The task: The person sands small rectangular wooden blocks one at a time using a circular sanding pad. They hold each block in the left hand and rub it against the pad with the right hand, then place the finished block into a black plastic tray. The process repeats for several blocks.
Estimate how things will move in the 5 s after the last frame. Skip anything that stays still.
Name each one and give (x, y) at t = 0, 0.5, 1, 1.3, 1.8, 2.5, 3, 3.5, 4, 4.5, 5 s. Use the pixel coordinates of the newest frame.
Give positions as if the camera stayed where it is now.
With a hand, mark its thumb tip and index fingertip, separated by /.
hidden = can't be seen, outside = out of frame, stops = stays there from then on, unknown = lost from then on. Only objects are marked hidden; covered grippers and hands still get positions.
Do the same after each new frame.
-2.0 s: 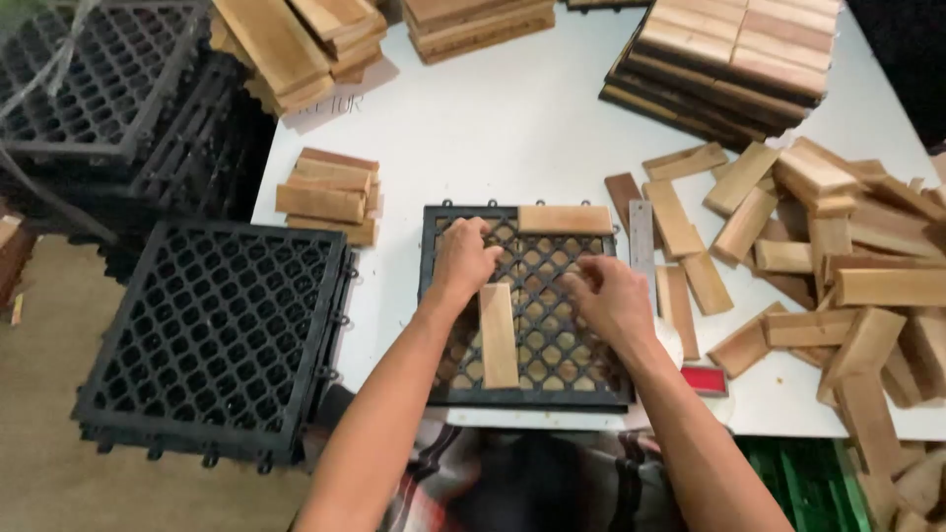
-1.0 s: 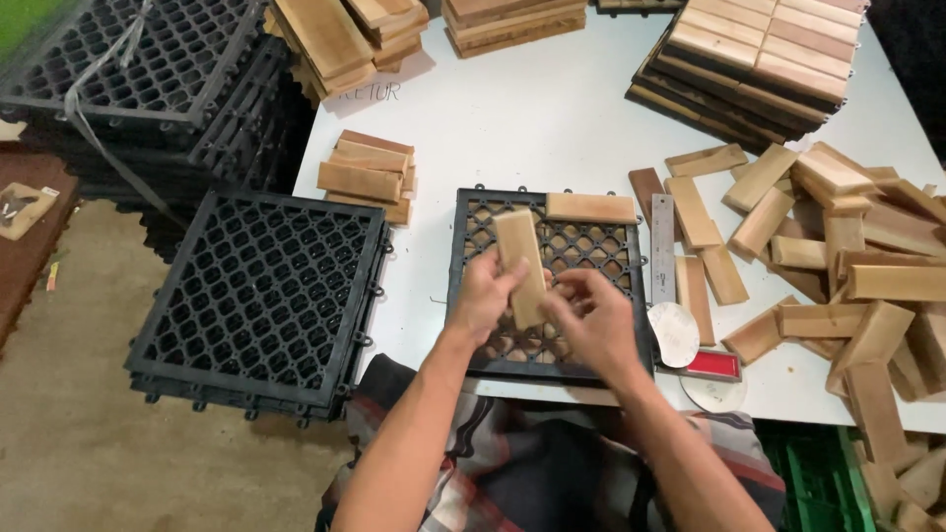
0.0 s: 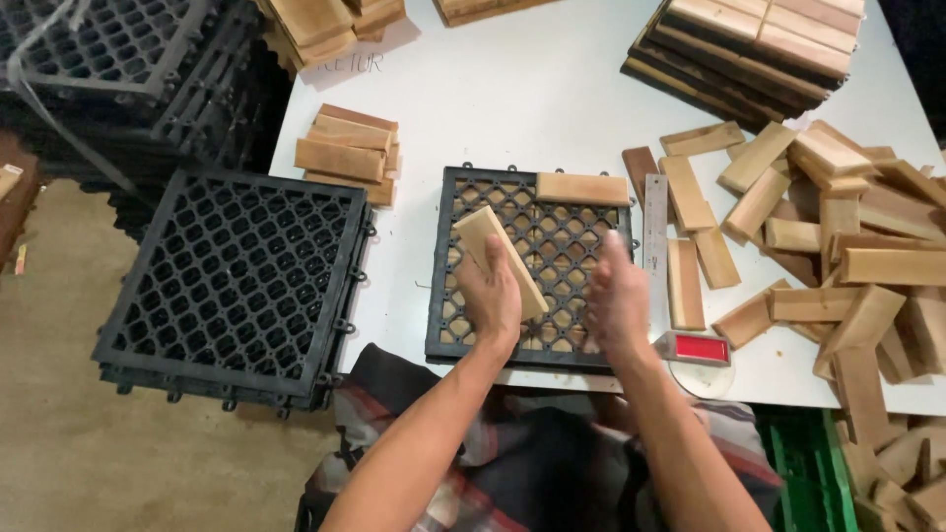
pale wooden block: (501, 263) (486, 264) (484, 258) (498, 266) (504, 269) (481, 270) (474, 263) (469, 256) (515, 215) (505, 226) (492, 292)
round sanding pad: (611, 332) (538, 324) (553, 294) (548, 300) (540, 308) (532, 315) (552, 293) (565, 285) (549, 335) (558, 343) (580, 285)
left hand: (488, 241)/(501, 256) (465, 233)/(495, 253) (448, 226)/(482, 254) (486, 226)/(502, 256) (496, 225)/(504, 264) (452, 226)/(490, 263) (452, 218)/(479, 251) (454, 217)/(473, 240) (499, 239)/(508, 217) (505, 261)/(512, 224) (511, 312)/(515, 285)
right hand: (612, 231)/(607, 288) (532, 222)/(543, 286) (568, 222)/(569, 278) (537, 232)/(550, 284) (537, 230)/(551, 278) (567, 230)/(552, 271) (585, 222)/(568, 267) (554, 220)/(547, 258) (506, 271)/(508, 294) (504, 287)/(511, 305) (558, 228)/(553, 246)

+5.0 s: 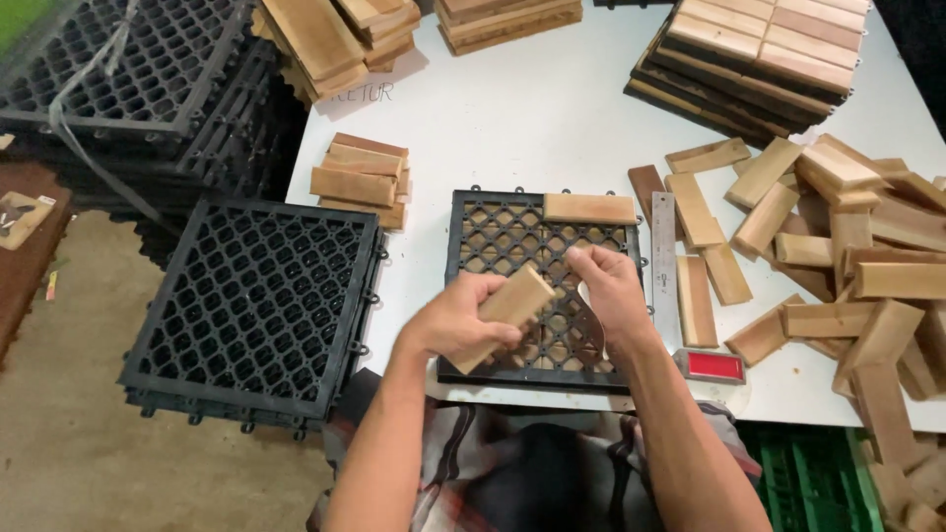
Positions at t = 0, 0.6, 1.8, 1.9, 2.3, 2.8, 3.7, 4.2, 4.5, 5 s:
pale wooden block: (503, 315) (497, 266) (480, 304) (481, 307) (478, 299) (473, 288) (492, 276) (491, 286) (484, 295) (479, 301)
round sanding pad: (588, 307) (559, 361) (535, 338) (553, 318) (576, 311) (599, 314) (548, 318) (566, 304) (554, 309) (571, 321)
left hand: (522, 334)/(525, 307) (489, 250)/(475, 246) (491, 268)/(503, 293) (477, 262)/(492, 288) (477, 256)/(492, 282) (444, 250)/(482, 265) (511, 245)/(517, 258) (493, 250)/(511, 270) (481, 259)/(495, 285) (457, 255)/(470, 298)
right hand: (567, 251)/(562, 269) (526, 284)/(528, 312) (553, 260)/(547, 315) (573, 256)/(566, 303) (584, 239)/(582, 288) (612, 245)/(583, 296) (549, 248)/(547, 276) (577, 247)/(569, 277) (565, 256)/(553, 288) (604, 249)/(576, 289)

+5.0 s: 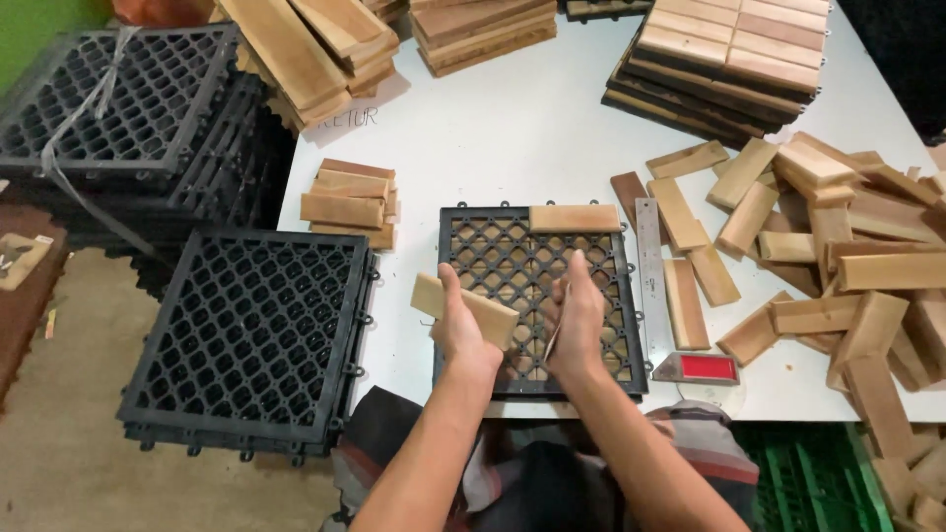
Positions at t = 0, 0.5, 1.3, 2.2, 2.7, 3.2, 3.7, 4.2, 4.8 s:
pale wooden block: (466, 310) (476, 308) (470, 310) (456, 290) (460, 286) (467, 283) (535, 249) (573, 255) (574, 243)
round sanding pad: (557, 325) (537, 321) (584, 317) (556, 358) stops
left hand: (441, 267)/(458, 308) (465, 252)/(472, 300) (448, 256)/(459, 300) (408, 262)/(452, 278) (413, 258)/(456, 271) (417, 253)/(469, 264) (504, 270)/(466, 206) (541, 270)/(530, 240) (539, 254)/(524, 228)
right hand: (584, 254)/(559, 294) (556, 252)/(544, 294) (592, 248)/(578, 278) (512, 304)/(507, 305) (512, 319)/(512, 313) (521, 320)/(517, 317) (590, 298)/(599, 234) (610, 281)/(621, 243) (607, 263)/(621, 239)

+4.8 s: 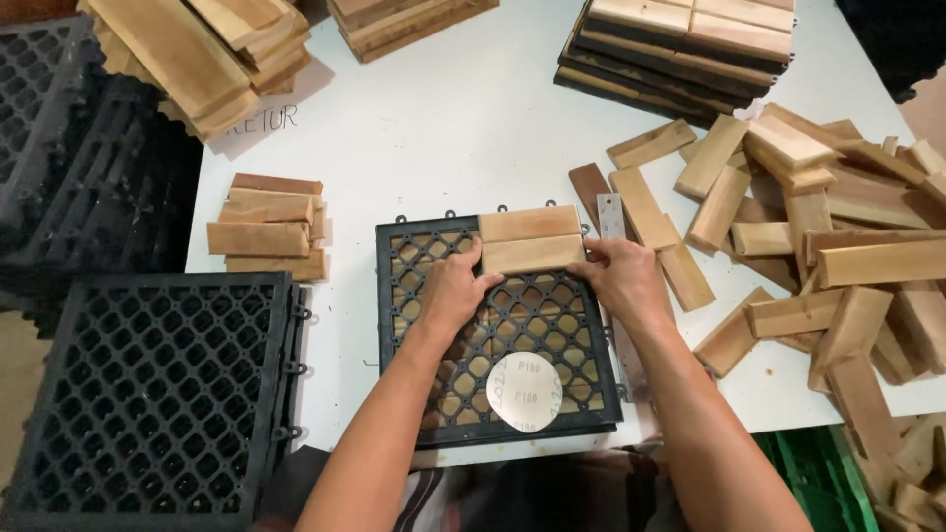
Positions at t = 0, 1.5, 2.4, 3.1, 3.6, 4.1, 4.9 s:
tan wooden block: (645, 208) (645, 205) (476, 315) (459, 318) (467, 319) (454, 328) (476, 359)
left hand: (494, 271)/(475, 241) (535, 301)/(516, 245) (428, 298)/(443, 295) (409, 292)/(423, 303) (440, 308)/(437, 319) (425, 310)/(415, 288) (497, 363)/(480, 314)
right hand: (570, 274)/(584, 245) (639, 238)/(646, 225) (531, 343)/(515, 320) (529, 346)/(499, 331) (537, 342)/(511, 328) (524, 348)/(506, 333) (475, 380)/(466, 362)

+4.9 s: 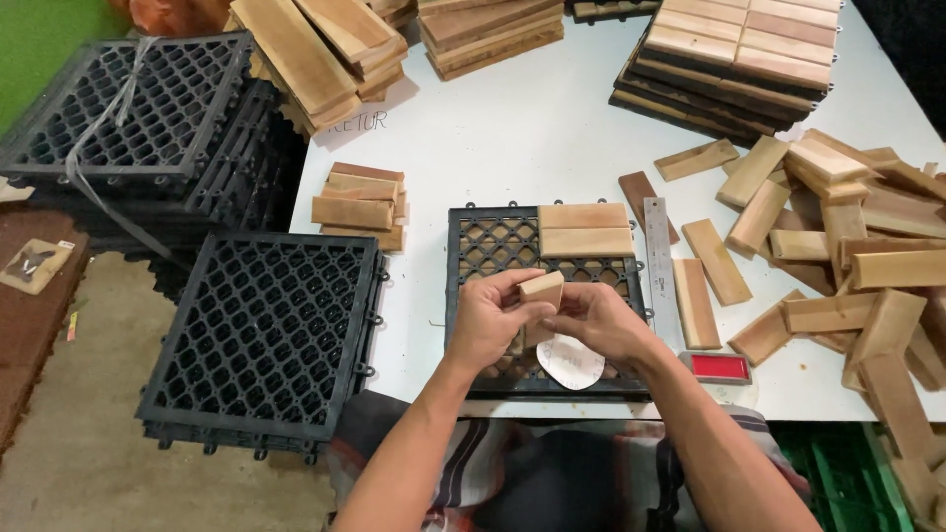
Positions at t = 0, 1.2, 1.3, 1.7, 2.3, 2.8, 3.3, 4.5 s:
round sanding pad: (571, 358) (571, 358) (571, 358) (563, 345) (559, 340) (561, 300) (569, 294) (528, 272)
tan wooden block: (540, 303) (492, 263) (478, 253) (477, 256) (506, 281) (492, 280) (480, 285) (468, 268)
left hand: (557, 308)/(544, 269) (507, 254)/(497, 250) (492, 246)/(482, 246) (481, 241)/(472, 243) (531, 251)/(526, 278) (501, 244)/(501, 265) (472, 251)/(479, 284) (465, 250)/(465, 256)
right hand: (535, 326)/(527, 312) (540, 295)/(551, 279) (550, 327)/(561, 292) (542, 362)/(576, 321) (552, 267)/(537, 303) (575, 241)/(574, 285) (574, 232)/(577, 250) (534, 283)/(521, 247)

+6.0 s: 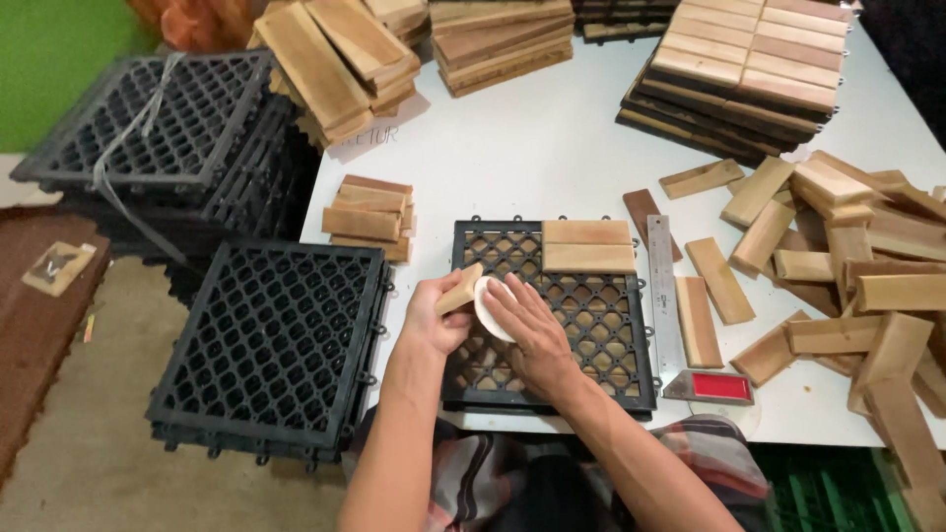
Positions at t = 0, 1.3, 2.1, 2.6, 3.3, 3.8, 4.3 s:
round sanding pad: (495, 307) (589, 267) (600, 276) (549, 296) (573, 269) (547, 288) (594, 270)
tan wooden block: (460, 290) (509, 281) (524, 340) (503, 338) (524, 289) (518, 318) (529, 312)
left hand: (461, 270)/(473, 279) (490, 263)/(516, 253) (535, 326)/(548, 334) (524, 325)/(530, 328) (542, 297)/(546, 303) (530, 331)/(503, 344) (534, 306)/(553, 287)
right hand: (496, 327)/(480, 297) (601, 271)/(584, 245) (607, 272)/(580, 268) (559, 306)/(525, 285) (575, 275)/(554, 248) (550, 287)/(536, 267) (602, 259)/(566, 248)

